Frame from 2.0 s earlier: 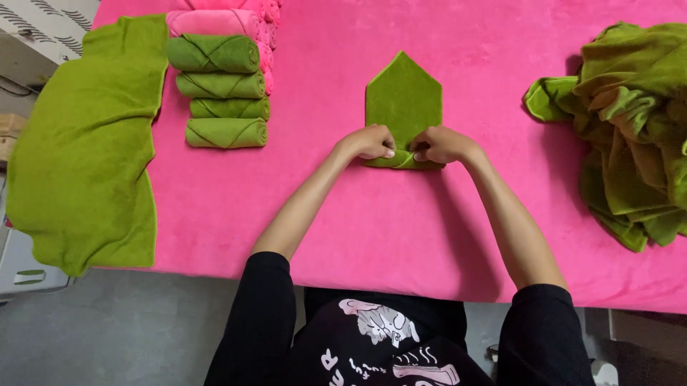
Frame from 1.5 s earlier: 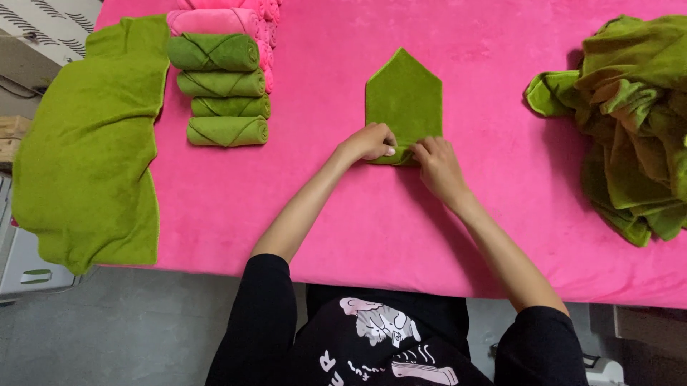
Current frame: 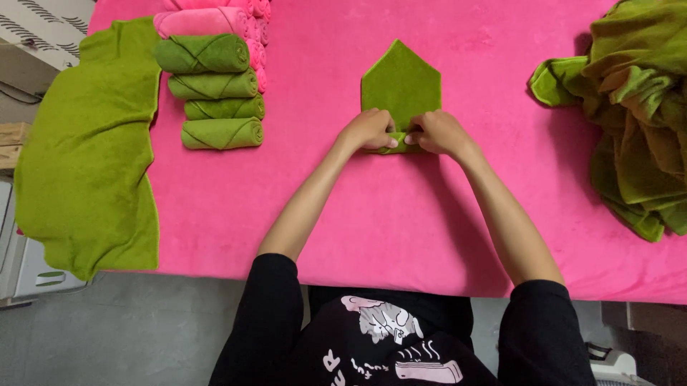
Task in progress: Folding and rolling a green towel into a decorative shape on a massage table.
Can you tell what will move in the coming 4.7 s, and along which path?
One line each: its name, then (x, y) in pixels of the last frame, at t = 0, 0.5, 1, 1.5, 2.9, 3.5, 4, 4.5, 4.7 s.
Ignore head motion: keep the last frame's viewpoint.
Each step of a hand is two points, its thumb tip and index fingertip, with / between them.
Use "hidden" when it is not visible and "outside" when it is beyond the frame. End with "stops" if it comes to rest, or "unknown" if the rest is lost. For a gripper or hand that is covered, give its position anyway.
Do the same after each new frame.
green towel: (400, 102) (401, 119) (403, 118) (403, 116) (399, 100) (400, 107) stops
left hand: (397, 146)/(392, 138) (391, 172)/(396, 168) (392, 176)/(397, 161) (395, 168)/(398, 155) (391, 149)/(392, 132) (385, 159)/(394, 153) (385, 154)/(396, 148) (395, 163)/(396, 146) (396, 157)/(395, 142)
right hand: (409, 139)/(412, 134) (408, 180)/(409, 164) (410, 175)/(412, 158) (408, 172)/(413, 156) (401, 151)/(404, 127) (412, 158)/(408, 145) (415, 157)/(409, 146) (410, 161)/(416, 141) (412, 154)/(417, 139)

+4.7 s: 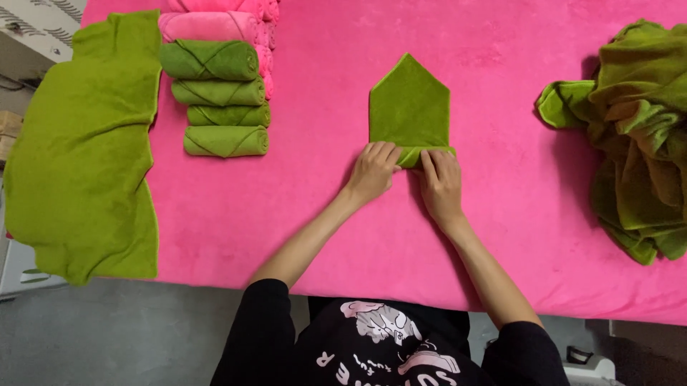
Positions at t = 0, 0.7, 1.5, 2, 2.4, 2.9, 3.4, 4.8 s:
green towel: (409, 118) (410, 108) stops
left hand: (401, 166)/(401, 152) (400, 136)/(398, 135) (397, 144)/(401, 124) (398, 125)/(403, 118) (402, 143)/(401, 113) (392, 130)/(397, 114) (389, 123)/(389, 116) (393, 132)/(389, 111)
right hand: (417, 165)/(424, 150) (419, 138)/(425, 133) (413, 141)/(417, 123) (414, 132)/(416, 121) (415, 124)/(416, 116) (414, 125)/(415, 115) (407, 130)/(406, 113) (416, 125)/(422, 108)

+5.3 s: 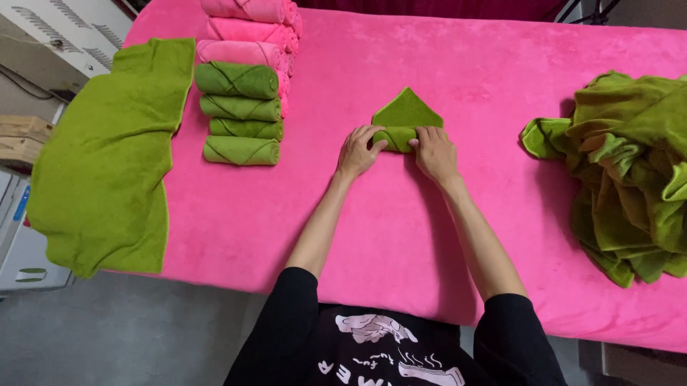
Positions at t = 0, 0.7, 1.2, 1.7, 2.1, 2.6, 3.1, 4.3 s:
green towel: (406, 127) (403, 120) (405, 118) (403, 120) (400, 121) (402, 116) (403, 111) (410, 132)
left hand: (389, 141)/(386, 128) (387, 121)/(380, 122) (383, 112)/(377, 120) (382, 115)/(377, 121) (381, 114)/(375, 122) (378, 112)/(373, 117) (375, 111)/(370, 109) (397, 144)/(410, 111)
right hand: (410, 138)/(417, 128) (390, 134)/(404, 117) (390, 123)/(404, 118) (414, 123)/(421, 115) (409, 123)/(411, 116) (393, 119)/(406, 115) (399, 101)/(408, 104) (406, 140)/(412, 128)

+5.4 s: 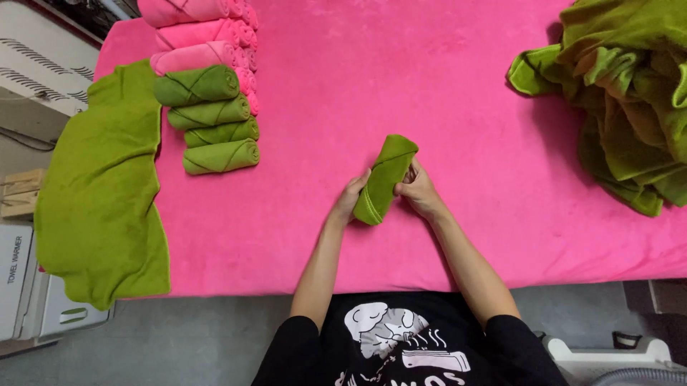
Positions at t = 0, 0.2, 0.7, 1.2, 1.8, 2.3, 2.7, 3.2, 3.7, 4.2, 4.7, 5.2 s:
green towel: (385, 179) (384, 182) (390, 182) (379, 174) (382, 177) (379, 175) (385, 177) (382, 176) (387, 178) (385, 177) (390, 179) (400, 175)
left hand: (372, 169)/(388, 175) (386, 176)/(390, 180) (382, 180)/(393, 184) (373, 166)/(388, 167) (379, 171)/(388, 164) (374, 166)/(380, 163) (384, 168)/(388, 165) (374, 164)/(384, 165) (385, 171)/(395, 170) (382, 165)/(391, 168) (388, 173)/(394, 173) (396, 196)/(385, 172)
right hand: (391, 187)/(395, 148) (392, 185)/(396, 150) (414, 161)/(405, 146) (394, 175)/(399, 159) (391, 174)/(397, 156) (383, 190)/(397, 158) (392, 181)/(400, 161) (380, 201)/(397, 156) (396, 154)/(398, 153) (380, 197)/(402, 144) (388, 185)/(405, 146) (402, 187)/(431, 139)

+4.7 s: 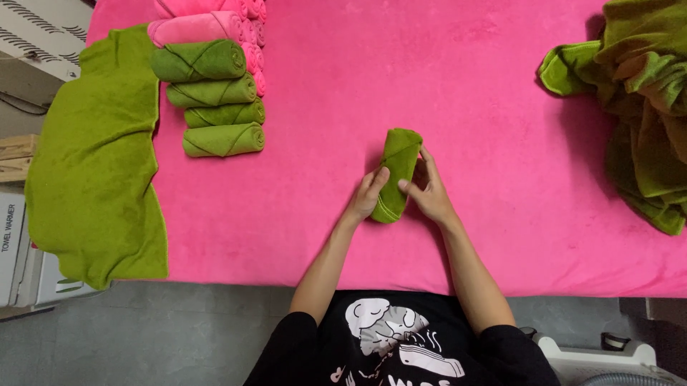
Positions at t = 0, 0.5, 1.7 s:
left hand: (396, 169)/(401, 168) (403, 194)/(393, 167) (376, 178)/(385, 180)
right hand: (394, 181)/(417, 139) (410, 184)/(446, 135) (385, 185)/(391, 178)

